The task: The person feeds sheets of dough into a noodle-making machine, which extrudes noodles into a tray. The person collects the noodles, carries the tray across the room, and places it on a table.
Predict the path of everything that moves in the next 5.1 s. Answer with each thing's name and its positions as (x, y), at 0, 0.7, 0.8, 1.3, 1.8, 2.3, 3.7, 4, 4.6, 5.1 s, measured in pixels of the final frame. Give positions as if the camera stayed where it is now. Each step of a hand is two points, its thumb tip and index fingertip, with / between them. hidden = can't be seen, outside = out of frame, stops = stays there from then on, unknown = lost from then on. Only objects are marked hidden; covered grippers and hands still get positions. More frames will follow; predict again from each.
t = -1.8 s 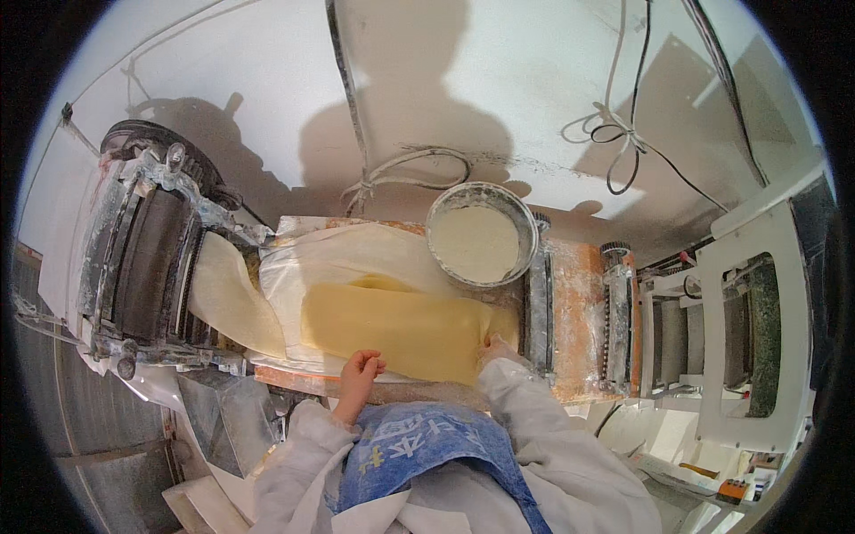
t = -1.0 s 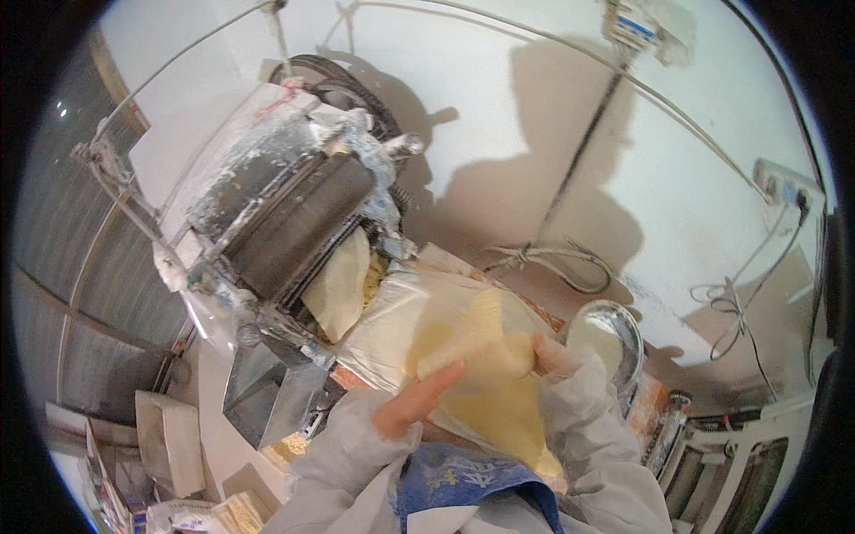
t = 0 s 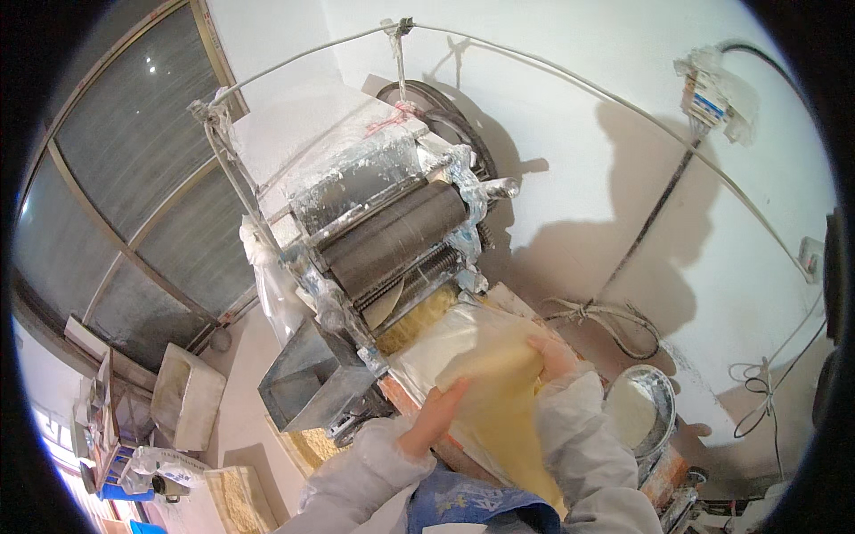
yellow dough sheet: (500, 398) (444, 327) (441, 328) (476, 356) (476, 356) (476, 356) (476, 356) (476, 356) hidden hidden
yellow dough sheet: hidden hidden hidden hidden (565, 466) (565, 466) (547, 449) (546, 448) (544, 447) (577, 458)
left hand: (463, 379)/(468, 371) (408, 326)/(412, 323) (407, 328)/(410, 321) (584, 488)/(601, 464) outside/(702, 529) outside (541, 495)/(540, 492) (538, 491)/(539, 484) (540, 508)/(546, 500) (564, 485)/(559, 486)
right hand: (529, 338)/(521, 336) (457, 286)/(452, 287) (456, 281)/(451, 284) (621, 265)/(617, 277) (748, 313)/(749, 314) (782, 301)/(775, 296) (572, 496)/(574, 502) (570, 494)/(571, 497) (559, 512)/(567, 516) (542, 500)/(553, 499)

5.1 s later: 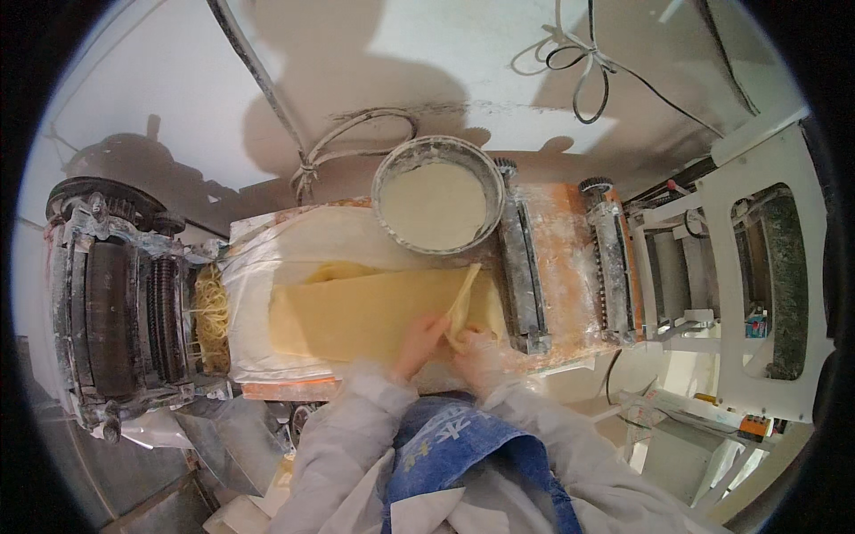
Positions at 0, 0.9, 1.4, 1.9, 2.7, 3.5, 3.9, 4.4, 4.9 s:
yellow dough sheet: (387, 315) (91, 384) (132, 328) (125, 318) (225, 322) (176, 310) stops
yellow dough sheet: hidden (390, 336) (390, 336) (390, 336) (390, 336) (390, 336) (396, 324) (367, 322) (355, 329)
left hand: (448, 322)/(450, 324) (200, 362)/(225, 348) (211, 361)/(216, 357) (208, 367)/(212, 357) (225, 296)/(223, 298) (243, 345)/(242, 343) (373, 367)/(364, 333) (320, 353)/(329, 332) (433, 334)/(428, 327)
right hand: (450, 350)/(462, 336) (278, 321)/(272, 308) (194, 272)/(200, 263) (193, 285)/(200, 274) (372, 328)/(362, 318) (359, 320)/(352, 312) (489, 328)/(500, 313) (457, 329)/(467, 328) (448, 329)/(444, 323)

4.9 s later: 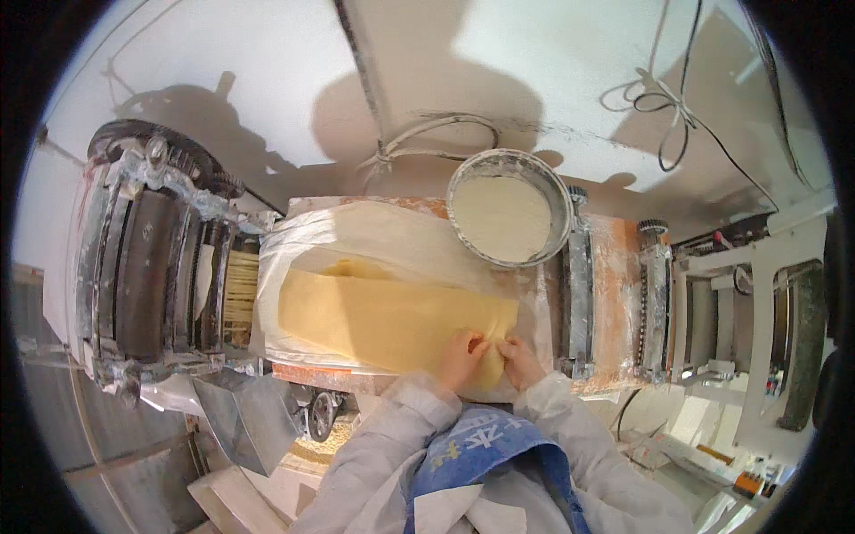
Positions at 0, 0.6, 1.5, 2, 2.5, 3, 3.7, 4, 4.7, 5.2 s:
yellow dough sheet: (401, 327) (412, 331) (449, 320) (339, 316) (256, 297) (265, 297) (223, 277) stops
yellow dough sheet: hidden (286, 342) (286, 342) (286, 342) hidden hidden (454, 326) (459, 326) (435, 324) (373, 343)
left hand: (484, 345)/(479, 337) (323, 321)/(322, 321) (379, 312)/(374, 308) (274, 298)/(280, 284) (246, 338)/(250, 332) (263, 337)/(264, 331) (538, 363)/(532, 350) (537, 357)/(531, 349) (426, 345)/(448, 338) (388, 340)/(404, 328)
right hand: (499, 343)/(494, 336) (496, 332)/(492, 328) (486, 353)/(490, 323) (335, 283)/(342, 265) (226, 234)/(242, 240) (259, 244)/(269, 235) (557, 392)/(552, 390) (551, 405)/(547, 401) (465, 342)/(467, 336) (457, 335)/(452, 337)

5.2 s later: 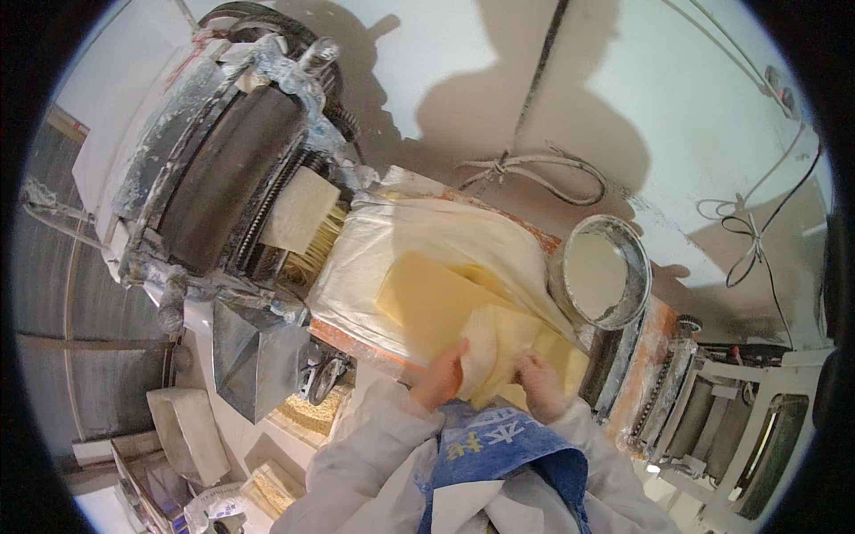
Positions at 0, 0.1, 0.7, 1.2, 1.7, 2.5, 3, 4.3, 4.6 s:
yellow dough sheet: (494, 347) (491, 349) (434, 291) (351, 261) (350, 271) (317, 232) (317, 232) (317, 232) hidden
yellow dough sheet: (421, 300) (421, 300) (421, 300) (421, 300) (458, 322) (485, 338) (488, 334) (344, 250) (305, 230)
left hand: (457, 340)/(472, 333) (424, 326)/(439, 319) (389, 320)/(408, 315) (304, 289)/(313, 280) (304, 273)/(300, 265) (518, 390)/(519, 382) (516, 381)/(519, 363) (324, 286)/(332, 274) (289, 271)/(296, 260)
right hand: (522, 357)/(513, 357) (557, 363)/(546, 360) (463, 289)/(458, 268) (343, 194)/(344, 199) (332, 191)/(341, 195) (552, 392)/(560, 388) (520, 378)/(525, 371) (364, 191)/(365, 193) (329, 179)/(327, 181)

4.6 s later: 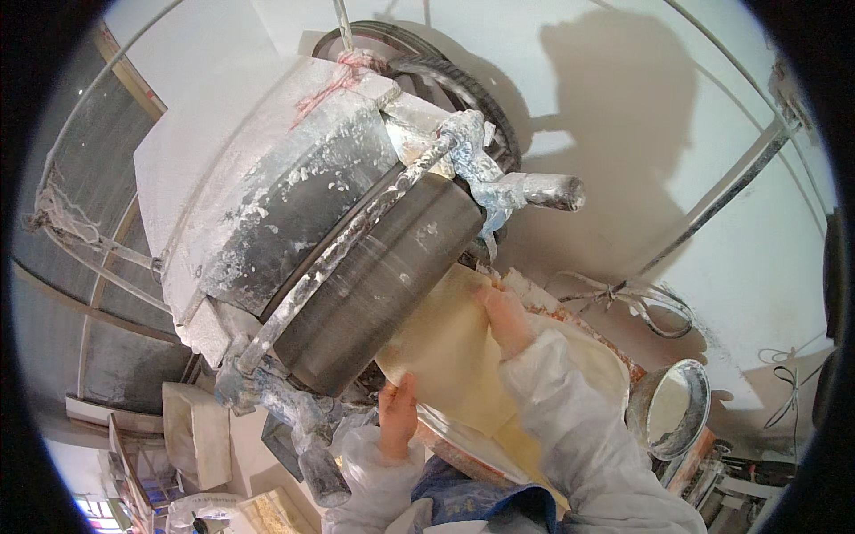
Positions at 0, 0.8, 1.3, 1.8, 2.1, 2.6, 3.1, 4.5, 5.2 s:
yellow dough sheet: (448, 354) (509, 380) (509, 380) (509, 380) (509, 380) (509, 380) hidden hidden hidden
yellow dough sheet: (528, 454) (554, 445) (548, 447) (583, 465) (599, 486) (590, 483) (576, 495) (403, 332) (403, 332)
left hand: (406, 377)/(415, 367) (505, 454)/(512, 454) (604, 490)/(600, 490) (591, 484)/(590, 485) (576, 470)/(582, 469) (554, 461)/(562, 453) (543, 482)/(551, 476) (522, 471)/(526, 466) (610, 507)/(616, 496)
right hand: (472, 292)/(466, 291) (587, 470)/(594, 464) (586, 495)/(587, 495) (600, 497)/(605, 491) (613, 498)/(627, 487) (622, 490)/(618, 487) (582, 469)/(573, 451) (556, 503)/(552, 503) (571, 518)/(568, 518)

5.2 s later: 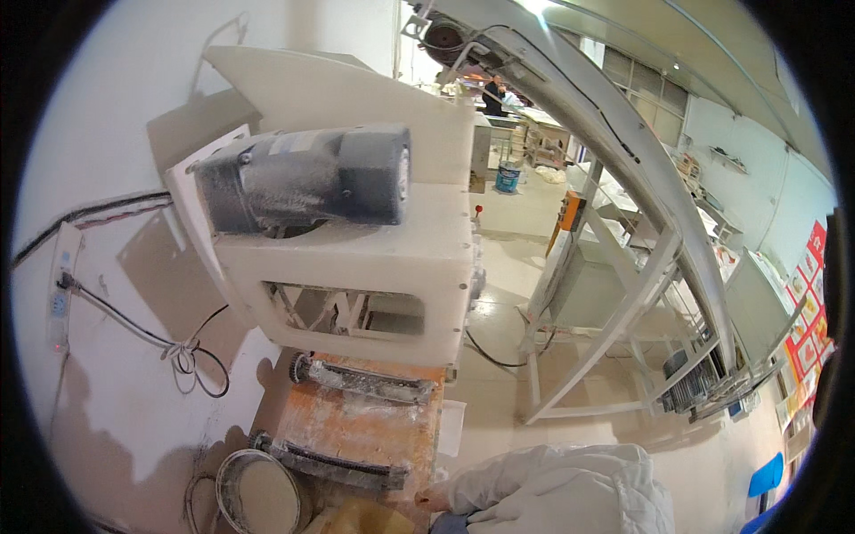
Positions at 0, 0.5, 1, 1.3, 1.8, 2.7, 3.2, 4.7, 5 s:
yellow dough sheet: (363, 518) (360, 532) outside outside outside outside outside outside hidden
left hand: (376, 500)/(367, 492) outside outside outside unknown
right hand: (418, 506)/(421, 506) outside/(377, 532) outside outside unknown

